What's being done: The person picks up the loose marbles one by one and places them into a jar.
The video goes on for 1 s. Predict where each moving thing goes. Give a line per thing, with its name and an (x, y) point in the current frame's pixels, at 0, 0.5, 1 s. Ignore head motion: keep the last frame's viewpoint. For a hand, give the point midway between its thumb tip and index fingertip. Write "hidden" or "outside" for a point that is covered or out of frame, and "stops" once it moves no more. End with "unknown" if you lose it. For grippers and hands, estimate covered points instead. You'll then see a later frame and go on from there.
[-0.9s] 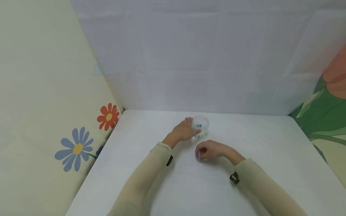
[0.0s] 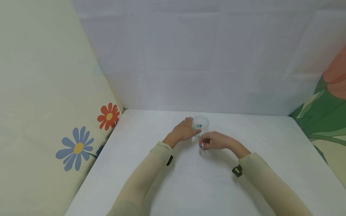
blue glass marble: (201, 146) (202, 141) (203, 134)
right hand: (196, 148) (196, 141) (197, 134)

